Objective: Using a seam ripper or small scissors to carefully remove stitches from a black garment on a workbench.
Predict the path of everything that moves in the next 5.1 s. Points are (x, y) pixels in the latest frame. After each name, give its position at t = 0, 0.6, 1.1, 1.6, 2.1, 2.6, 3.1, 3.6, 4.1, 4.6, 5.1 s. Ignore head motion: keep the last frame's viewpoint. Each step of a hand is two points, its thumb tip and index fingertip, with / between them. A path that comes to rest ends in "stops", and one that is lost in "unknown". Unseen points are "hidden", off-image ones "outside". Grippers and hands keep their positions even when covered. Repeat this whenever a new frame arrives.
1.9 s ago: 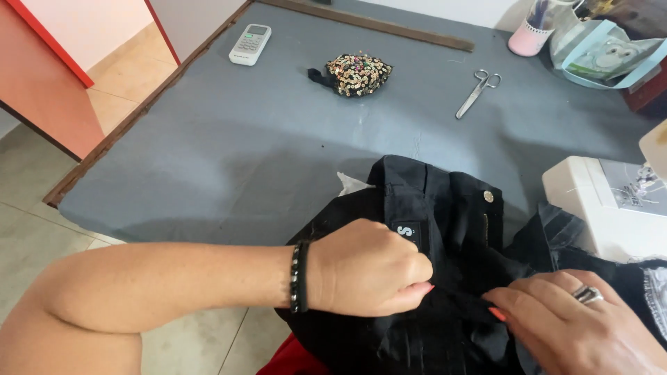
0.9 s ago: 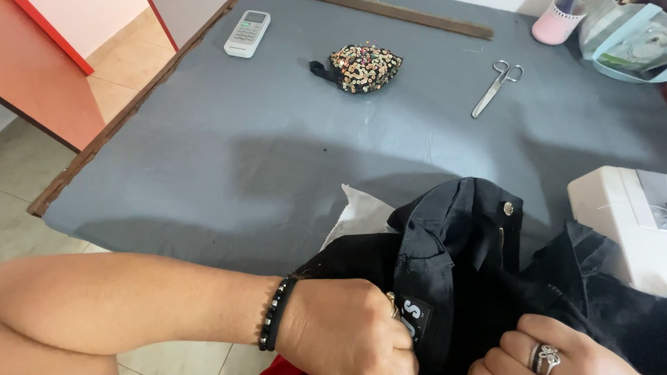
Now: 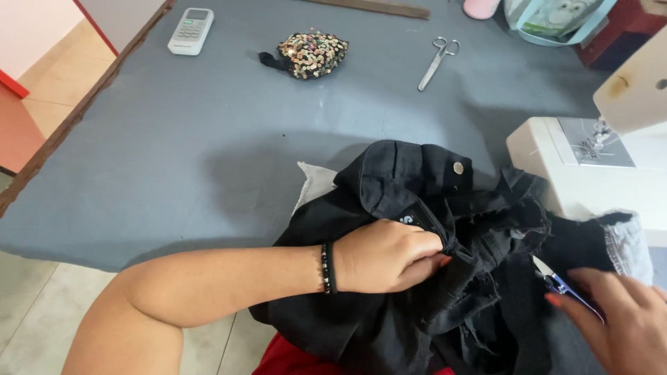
black garment: (453, 266) (431, 251) (421, 243) (421, 240) (417, 239) (416, 239) (421, 242) (434, 250) (432, 258) (425, 248) (423, 243)
blue-handled thread snips: (563, 288) (511, 307) (493, 278) (457, 265) (456, 264) (454, 263) (445, 257) (597, 287) hidden hidden hidden
left hand: (443, 259)/(416, 261) (417, 255)/(390, 255) (413, 252)/(390, 253) (413, 252)/(388, 257) (411, 253)/(385, 257) (409, 251)/(379, 255) (411, 256)/(390, 257) (412, 254)/(379, 257) (414, 264)/(398, 264) (412, 265)/(375, 257) (400, 283)/(366, 275)
right hand: (550, 292)/(567, 272) (494, 297)/(473, 286) (500, 282)/(468, 281) (468, 265)/(466, 308) (465, 274)/(452, 295) (467, 276)/(457, 266) (456, 255)/(472, 292) (565, 291)/(573, 275) (425, 274)/(427, 222) (421, 251)/(424, 238) (408, 289)/(441, 277)

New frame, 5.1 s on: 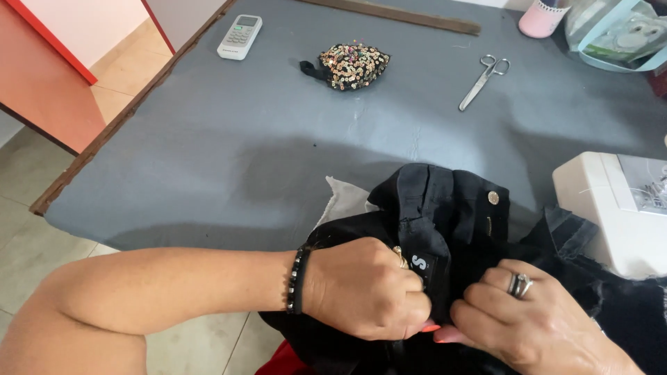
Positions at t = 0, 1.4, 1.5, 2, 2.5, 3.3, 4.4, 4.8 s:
black garment: (459, 281) (477, 314) (480, 317) (484, 319) (495, 314) (505, 305) (476, 297) (479, 298)
blue-handled thread snips: hidden (621, 359) (621, 359) (621, 359) (621, 359) (621, 359) outside (515, 355)
left hand: (428, 322)/(392, 306) (451, 335)/(407, 333) (450, 339)/(406, 342) (466, 331)/(423, 329) (518, 343)/(425, 305) (486, 310)/(469, 315) (466, 301)/(457, 307) (466, 307)/(461, 312)
right hand: (437, 329)/(475, 321) (462, 326)/(478, 319) (467, 324)/(467, 311) (481, 340)/(477, 323) (504, 321)/(502, 304) (499, 305)/(493, 309) outside (504, 348)/(482, 339)

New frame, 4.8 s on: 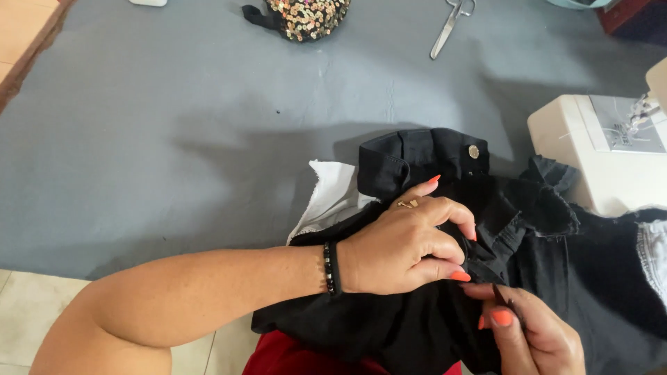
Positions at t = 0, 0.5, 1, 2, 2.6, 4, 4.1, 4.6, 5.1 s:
black garment: (471, 258) (481, 259) (481, 259) (491, 256) (497, 261) (478, 268) (478, 269) (488, 268) (492, 268)
blue-handled thread snips: (509, 307) (483, 296) (481, 293) (478, 291) (484, 291) (506, 296) (508, 298) (518, 302) (520, 309)
left hand: (459, 270)/(454, 274) (466, 279)/(457, 281) (468, 279)/(459, 281) (472, 276)/(463, 279) (477, 284)/(465, 288) (502, 323)/(430, 291) (498, 313)/(427, 293) (467, 301)/(438, 302) (511, 321)/(439, 300)
right hand: (498, 303)/(473, 296) (498, 303)/(477, 325) (495, 299)/(475, 324) (485, 299)/(475, 328) (492, 291)/(495, 337) (470, 293)/(460, 267) (476, 291)/(463, 272) (484, 282)/(489, 280) (478, 300)/(480, 288)

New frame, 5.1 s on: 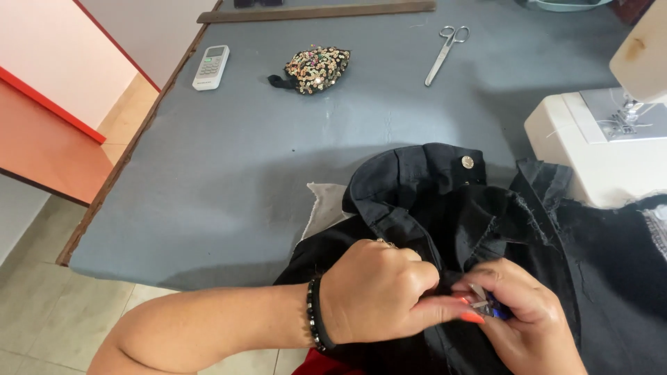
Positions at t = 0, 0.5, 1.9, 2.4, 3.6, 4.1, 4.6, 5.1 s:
black garment: (459, 266) (465, 264) (448, 264) (450, 264) (454, 261) (462, 263) (476, 273) (473, 278)
blue-handled thread snips: (492, 305) (507, 290) (476, 315) (471, 308) (473, 301) (617, 296) stops
left hand: (460, 309)/(405, 296) (457, 300)/(430, 300) (438, 298)/(425, 306) (441, 297)/(430, 308) (440, 298)/(421, 303) (440, 291)/(436, 293) (453, 297)/(435, 301) (453, 318)/(412, 318)
right hand: (457, 300)/(461, 289) (473, 282)/(480, 281) (483, 325)/(474, 339) (470, 317)/(466, 337) (487, 305)/(480, 327) (498, 272)/(496, 244) (475, 282)/(472, 271) (478, 288)/(480, 280)

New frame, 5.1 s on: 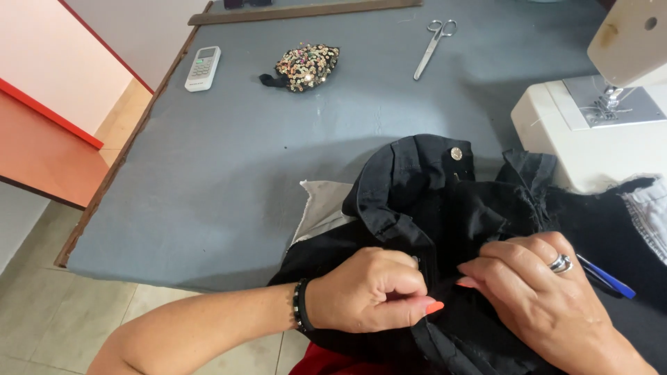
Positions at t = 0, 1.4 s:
black garment: (456, 260) (444, 250)

